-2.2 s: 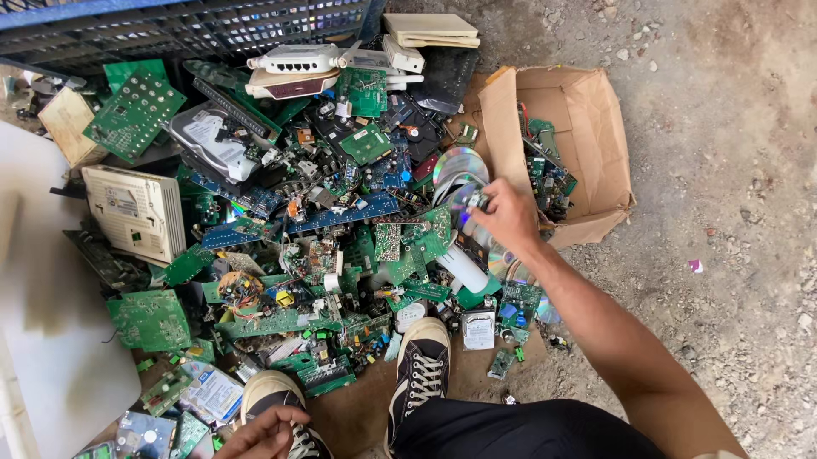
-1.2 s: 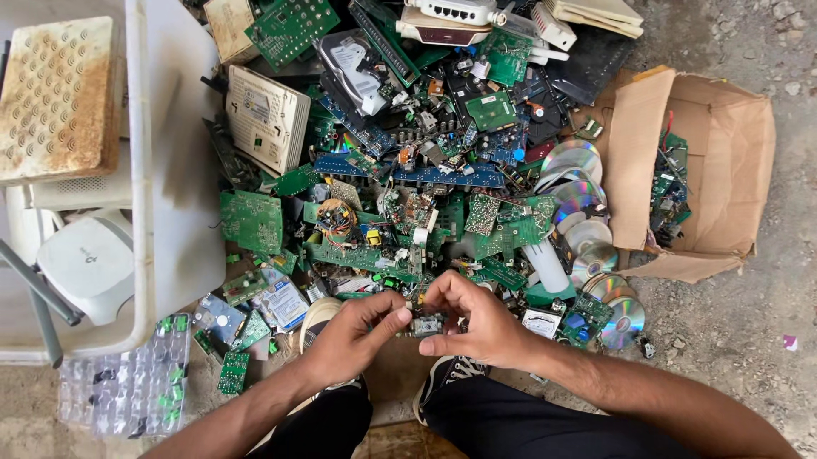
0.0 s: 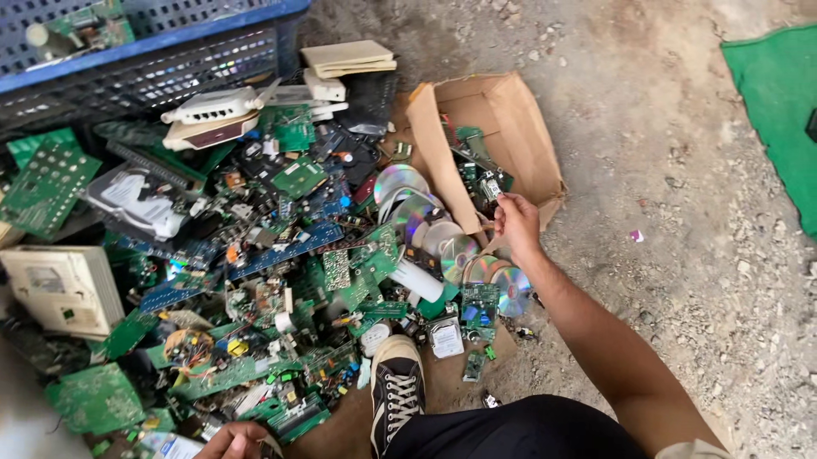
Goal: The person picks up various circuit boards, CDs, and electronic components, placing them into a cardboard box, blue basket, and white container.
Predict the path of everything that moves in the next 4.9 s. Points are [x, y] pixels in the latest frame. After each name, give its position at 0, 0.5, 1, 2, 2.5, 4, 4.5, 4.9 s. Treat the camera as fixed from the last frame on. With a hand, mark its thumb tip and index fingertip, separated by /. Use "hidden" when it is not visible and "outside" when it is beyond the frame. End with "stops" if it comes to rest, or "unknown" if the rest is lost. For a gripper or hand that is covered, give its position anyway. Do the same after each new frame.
white CD with orange logo: [461, 258] [461, 258] [456, 261] [413, 244] [329, 368] outside [233, 15] [233, 15]
right hand: [498, 197]/[499, 200] [524, 202]/[520, 200] [460, 281]/[451, 238] [422, 232]/[423, 224] [341, 348]/[306, 366] outside/[197, 2] [258, 3]/outside [368, 163]/[363, 153]

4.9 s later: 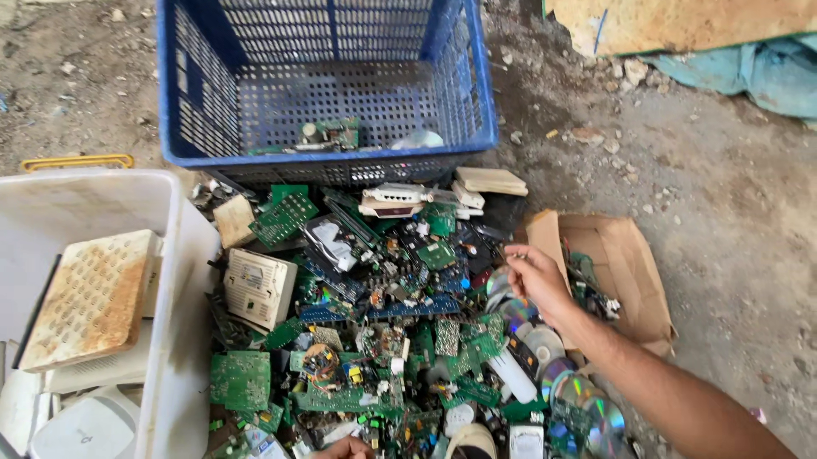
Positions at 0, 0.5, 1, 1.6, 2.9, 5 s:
CD with greenish patterned label: [543, 347] [543, 347] [543, 347] [538, 354] [424, 349] [412, 136]
right hand: [511, 259]/[507, 251] [510, 361]/[505, 363] [540, 359]/[558, 345] [546, 355]/[558, 355] [503, 412]/[502, 443] [467, 154]/[465, 143]

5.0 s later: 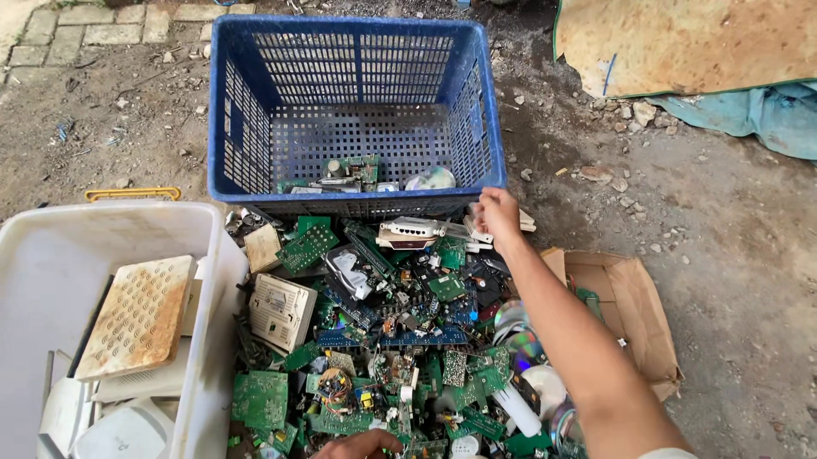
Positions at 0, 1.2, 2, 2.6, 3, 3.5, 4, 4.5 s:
white Intel CD in clear sleeve: [544, 386] [544, 386] [543, 385] [555, 383] [573, 373] [539, 393] [510, 433] [467, 376]
right hand: [483, 202]/[482, 192] [549, 410]/[553, 368] [549, 408]/[559, 383] [574, 386]/[578, 385] [605, 382]/[596, 369] [565, 390]/[564, 395] [548, 414]/[529, 405] [518, 404]/[508, 406]

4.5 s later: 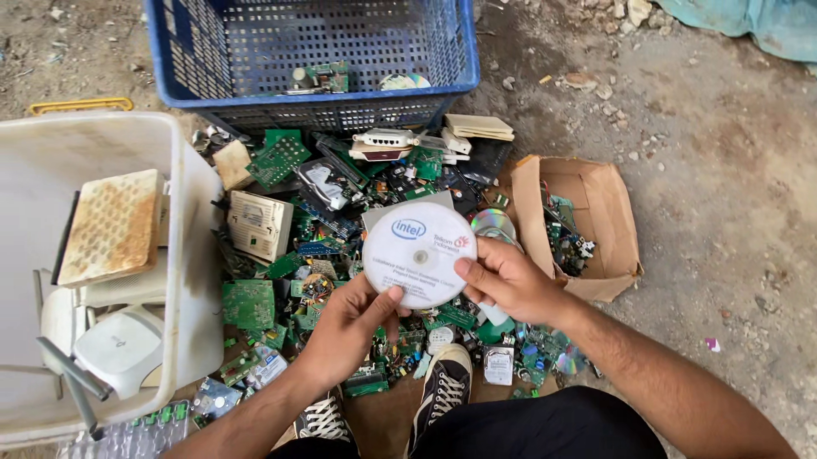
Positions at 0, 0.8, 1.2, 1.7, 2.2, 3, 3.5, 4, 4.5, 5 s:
white Intel CD in clear sleeve: [420, 256] [415, 116] [436, 62] [435, 43] [417, 80] stops
large green and brown circuit board: [453, 275] [453, 275] [453, 275] [453, 275] [453, 275] [453, 275] [453, 275] [439, 269] [437, 256] [431, 242]
left hand: [400, 293]/[404, 309] [388, 332]/[398, 304] [375, 329]/[387, 308] unknown
right hand: [458, 268]/[453, 274] [428, 139]/[420, 146] [437, 74]/[432, 86] [438, 52]/[431, 70] [445, 111]/[444, 101] [459, 313]/[458, 314] [481, 275]/[479, 278] [472, 260]/[464, 260] [473, 238]/[472, 240] [467, 247]/[459, 248]

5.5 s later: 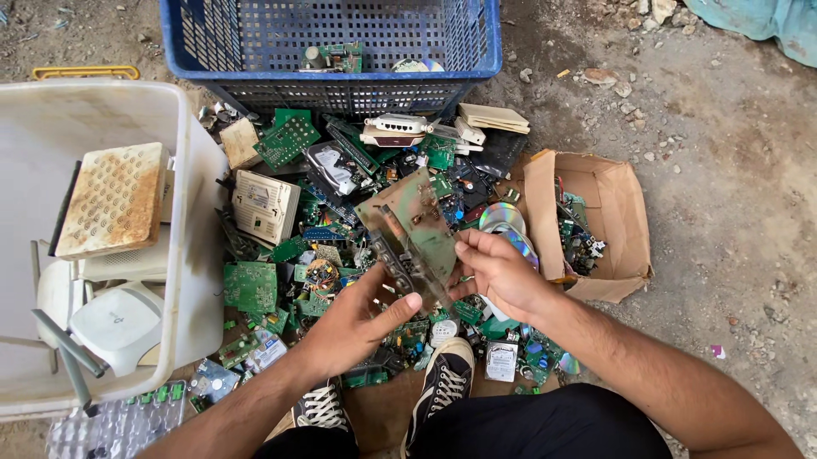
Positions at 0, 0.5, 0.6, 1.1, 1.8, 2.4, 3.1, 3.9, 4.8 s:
large green and brown circuit board: [411, 235] [404, 237] [415, 253] [417, 304] [396, 221] [327, 47] [273, 45] stops
left hand: [417, 296]/[420, 270] [408, 309]/[393, 294] [400, 312]/[386, 301] [384, 328]/[384, 335] [298, 278]/[327, 306] [349, 323]/[353, 325] [343, 369]/[355, 344] [370, 368]/[360, 363] [351, 362]/[354, 321]
right hand: [456, 248]/[447, 250] [457, 252]/[450, 256] [467, 242]/[452, 246] [464, 257]/[459, 276] [453, 219]/[447, 227] [339, 62]/[330, 63] [361, 178]/[351, 175] [399, 376]/[396, 355] [372, 354]/[372, 334]

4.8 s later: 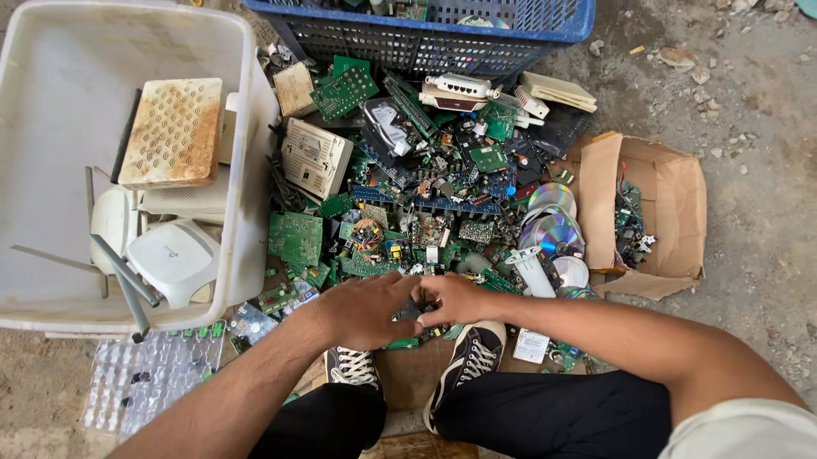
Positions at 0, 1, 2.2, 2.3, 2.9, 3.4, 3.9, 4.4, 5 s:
black plastic component with wires: [411, 307] [441, 225] outside outside hidden hidden hidden hidden hidden
long narrow blue circuit board: [456, 205] [456, 205] [456, 205] [456, 205] [456, 205] [456, 205] [456, 205] [456, 205] [429, 211]
left hand: [418, 329]/[418, 288] [440, 221]/[447, 216] [444, 268]/[430, 247] unknown
right hand: [419, 322]/[419, 302] [477, 259]/[452, 230] outside/[530, 4] outside outside [492, 257]/[483, 250] [476, 241]/[476, 238] [501, 215]/[488, 212] [489, 238]/[489, 238]

